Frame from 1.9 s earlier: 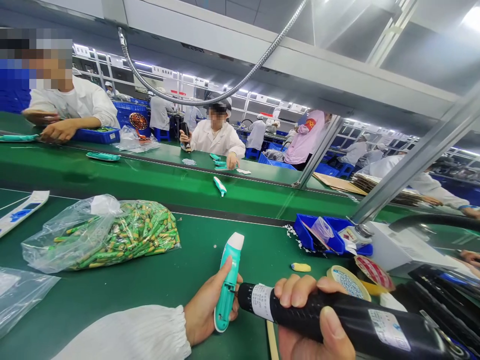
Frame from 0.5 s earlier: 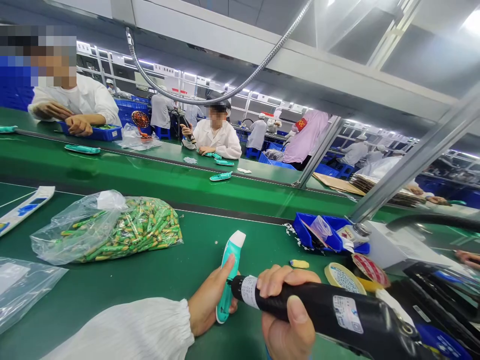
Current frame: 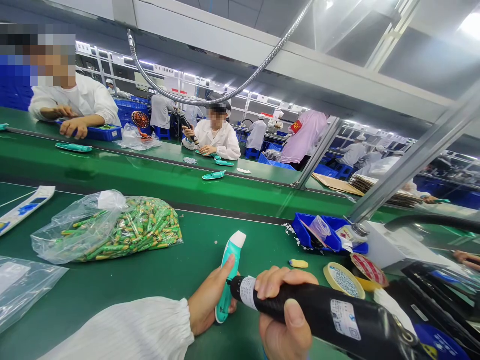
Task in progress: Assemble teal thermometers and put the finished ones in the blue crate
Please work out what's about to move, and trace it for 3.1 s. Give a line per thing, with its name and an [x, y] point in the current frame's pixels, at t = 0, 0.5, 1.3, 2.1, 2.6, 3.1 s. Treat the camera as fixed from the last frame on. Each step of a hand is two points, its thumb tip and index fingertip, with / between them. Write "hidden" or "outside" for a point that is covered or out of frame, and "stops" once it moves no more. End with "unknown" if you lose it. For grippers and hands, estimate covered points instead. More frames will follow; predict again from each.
black electric screwdriver: [323, 312] [345, 317] [338, 299] [340, 305] [341, 307] [328, 320]
teal thermometer with white cap: [229, 277] [224, 273] [210, 265] [210, 266] [212, 268] [209, 265]
left hand: [234, 250]/[239, 280] [233, 253]/[233, 272] [231, 267]/[224, 263] [230, 268]/[223, 262] [231, 260]/[225, 271] [228, 256]/[220, 269]
right hand: [296, 302]/[293, 279] [313, 295]/[310, 280] [314, 280]/[308, 269] [323, 287]/[314, 273] [327, 294]/[316, 275] [309, 310]/[297, 286]

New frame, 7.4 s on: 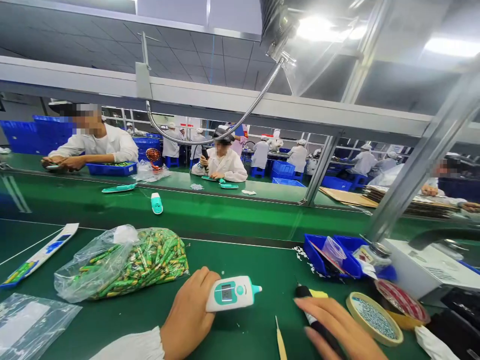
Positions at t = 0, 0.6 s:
teal thermometer with bare tip: [233, 293] [225, 236]
left hand: [204, 300]/[221, 292] [195, 269]/[192, 243]
right hand: [310, 329]/[295, 299] [228, 246]/[230, 234]

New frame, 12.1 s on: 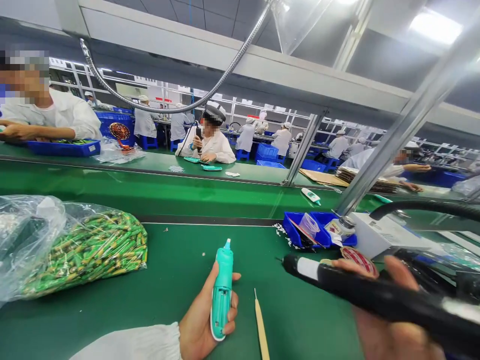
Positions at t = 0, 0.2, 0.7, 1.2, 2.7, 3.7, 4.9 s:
black electric screwdriver: [383, 297] [369, 293] [298, 277] [292, 283] [339, 328] hidden outside
left hand: [218, 264]/[238, 276] [217, 265]/[239, 279] [217, 266]/[241, 284] [215, 267]/[237, 285] [233, 287]/[228, 276] [231, 290]/[227, 279] [236, 293]/[230, 279]
right hand: [385, 302]/[381, 260] outside/[365, 249] [357, 300]/[289, 244] [349, 319]/[275, 260] outside/[313, 279] unknown

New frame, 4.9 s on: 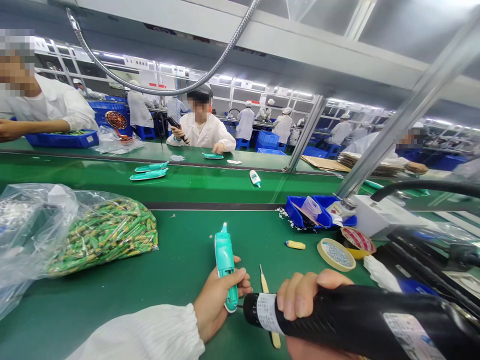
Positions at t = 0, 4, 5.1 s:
black electric screwdriver: [360, 322] hidden [324, 288]
teal thermometer body with circuit board: [255, 179] [196, 227] [254, 279]
white thermometer front cover: [255, 176] [238, 232] [238, 225]
left hand: [244, 268]/[238, 257] [221, 249]/[214, 238] [234, 256]/[242, 248]
right hand: outside/[331, 284] [239, 212]/[246, 221] [232, 292]/[237, 265]

